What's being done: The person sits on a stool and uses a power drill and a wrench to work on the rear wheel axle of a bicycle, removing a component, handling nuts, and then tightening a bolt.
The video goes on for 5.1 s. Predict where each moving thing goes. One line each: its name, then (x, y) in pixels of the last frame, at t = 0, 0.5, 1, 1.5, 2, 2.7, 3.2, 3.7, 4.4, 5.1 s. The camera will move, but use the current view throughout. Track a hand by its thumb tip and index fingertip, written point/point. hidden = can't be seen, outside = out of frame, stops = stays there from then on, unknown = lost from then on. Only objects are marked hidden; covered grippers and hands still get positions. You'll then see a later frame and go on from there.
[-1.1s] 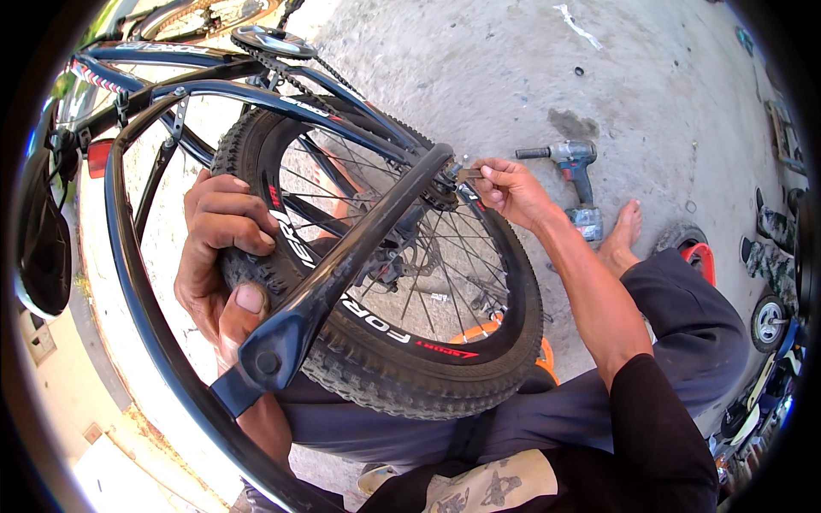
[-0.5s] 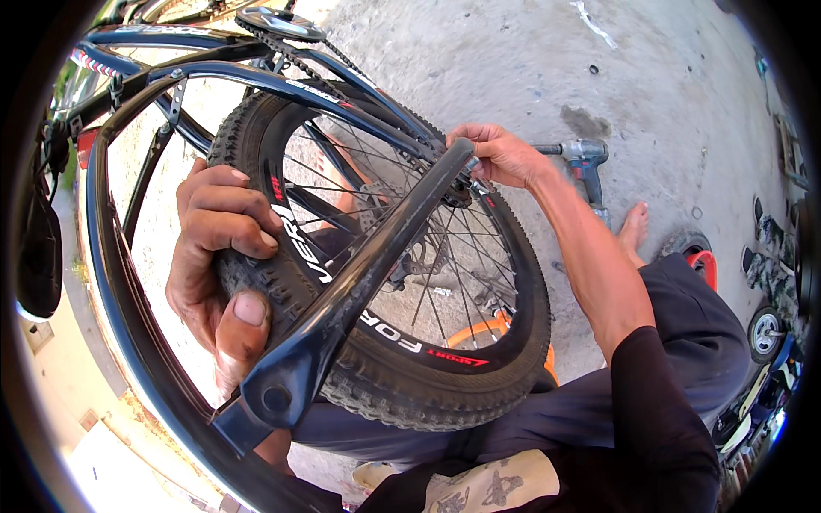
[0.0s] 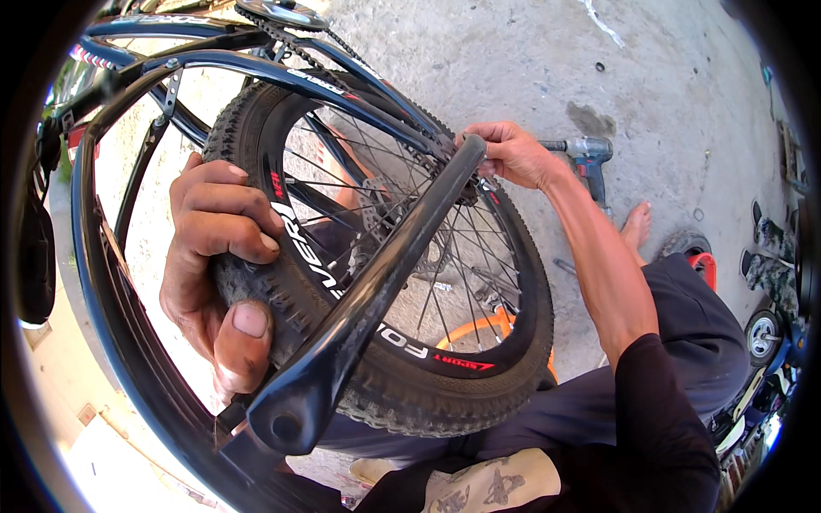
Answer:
dark blue bicycle with rear rack: (301, 205) (270, 222) (258, 235) (253, 238) (267, 219) (271, 203) (262, 234) (272, 237) (271, 256) (273, 270)
open-end metal wrench: (481, 165) (490, 181) (481, 193) (488, 201) (509, 293) (548, 283) (529, 314) (556, 308) (491, 195) (486, 190)
left hand: (272, 315)/(262, 241) (264, 290)/(260, 232) (278, 289)/(267, 225) (302, 286)/(276, 240) (296, 271)/(273, 230) (273, 297)/(257, 213) (302, 306)/(260, 237) (330, 319)/(299, 280) (349, 344)/(313, 280) (351, 329)/(321, 293)
right hand: (468, 144)/(457, 149) (496, 176)/(485, 182) (487, 201)/(488, 227) (509, 205)/(503, 222) (519, 329)/(511, 319) (549, 300)/(539, 295) (529, 349)/(519, 328) (547, 339)/(546, 324) (512, 223)/(516, 209) (507, 223)/(510, 220)

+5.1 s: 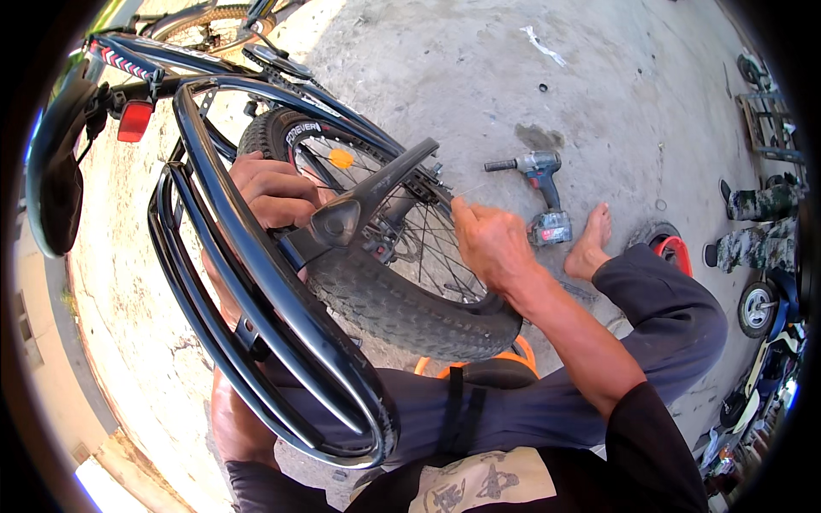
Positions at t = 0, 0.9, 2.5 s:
dark blue bicycle with rear rack: (285, 195) (301, 186) (278, 195)
open-end metal wrench: (444, 195) (444, 189) (488, 277)
left hand: (332, 243)/(314, 216) (312, 255)/(298, 236) (305, 268)/(304, 199)
right hand: (464, 220)/(467, 217) (466, 214)/(457, 194) (501, 299)/(494, 301)

